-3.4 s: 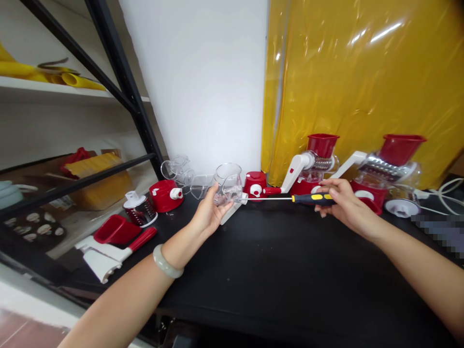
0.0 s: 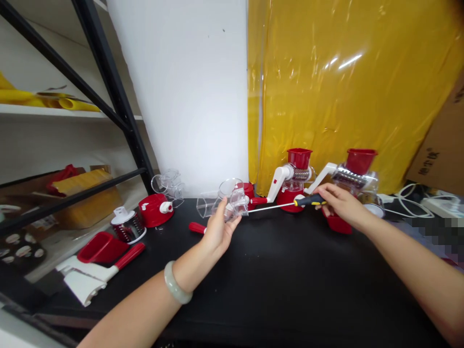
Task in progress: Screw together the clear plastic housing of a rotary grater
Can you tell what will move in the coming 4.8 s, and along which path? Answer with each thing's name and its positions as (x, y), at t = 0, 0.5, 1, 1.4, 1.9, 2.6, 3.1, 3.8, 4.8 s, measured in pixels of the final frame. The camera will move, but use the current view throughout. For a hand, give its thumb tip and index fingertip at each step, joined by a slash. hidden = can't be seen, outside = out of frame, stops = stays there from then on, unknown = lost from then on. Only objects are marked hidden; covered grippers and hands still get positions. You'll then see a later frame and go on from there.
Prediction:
black and yellow screwdriver: (291, 204) (290, 213) (289, 216) (290, 218) (289, 216) (288, 212) stops
right hand: (316, 191)/(314, 195) (316, 199)/(311, 203) (314, 201)/(310, 205) (316, 203)/(310, 211) (312, 208)/(318, 219) (316, 206)/(315, 198) (318, 203)/(317, 197) (320, 199)/(314, 200) (314, 206)/(313, 199)

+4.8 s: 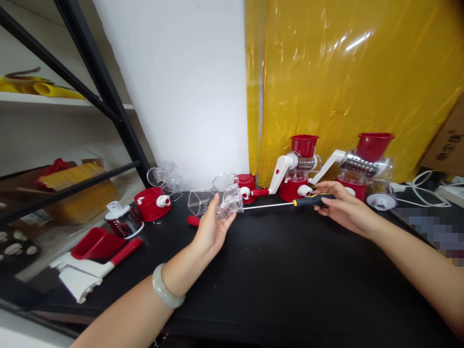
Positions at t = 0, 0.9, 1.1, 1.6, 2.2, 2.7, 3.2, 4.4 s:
right hand: (320, 196)/(319, 189) (323, 190)/(318, 196) (321, 197)/(322, 187) (323, 191)/(318, 191) (322, 196)/(322, 185) (323, 194)/(322, 183) (323, 191)/(319, 190) (325, 191)/(326, 181)

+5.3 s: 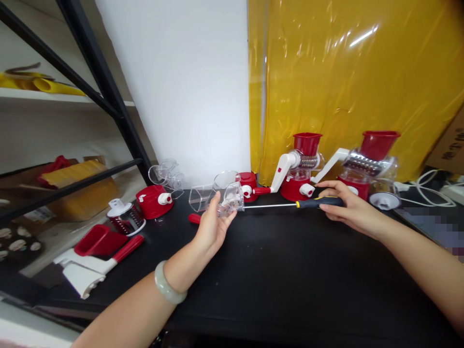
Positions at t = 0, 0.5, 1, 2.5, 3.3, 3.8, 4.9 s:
black and yellow screwdriver: (293, 205) (291, 203) (291, 201) (307, 196) (303, 195) (300, 195) (299, 195)
right hand: (319, 202)/(319, 187) (322, 195)/(319, 189) (324, 192)/(323, 186) (336, 182)/(336, 187) (336, 186)/(335, 185) (331, 188)/(331, 184) (329, 194)/(330, 185)

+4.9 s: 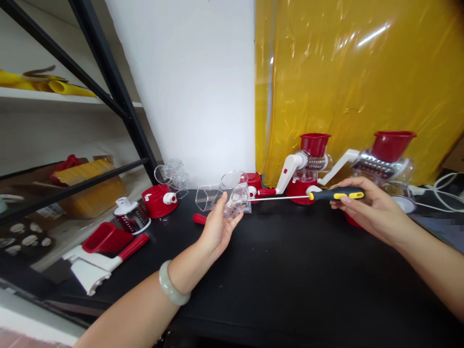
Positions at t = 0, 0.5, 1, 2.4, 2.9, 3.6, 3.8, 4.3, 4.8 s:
right hand: (340, 197)/(340, 187) (344, 195)/(342, 185) (348, 191)/(344, 185) (350, 187)/(340, 186) (343, 190)/(338, 187) (341, 198)/(343, 182) (342, 190)/(340, 187) (341, 195)/(338, 184) (338, 196)/(334, 189)

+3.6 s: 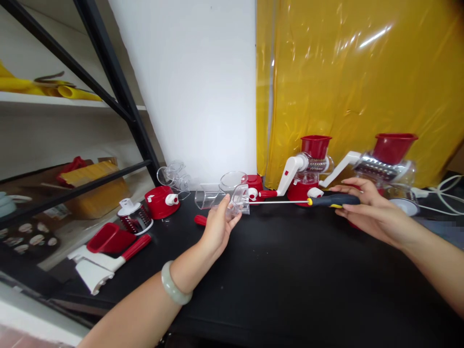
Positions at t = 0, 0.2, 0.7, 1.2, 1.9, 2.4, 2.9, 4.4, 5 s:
right hand: (342, 200)/(344, 184) (343, 193)/(341, 189) (342, 197)/(339, 186) (339, 198)/(335, 191) (338, 202)/(337, 197) (344, 199)/(342, 191) (348, 197)/(344, 186) (342, 201)/(343, 193) (340, 202)/(343, 193)

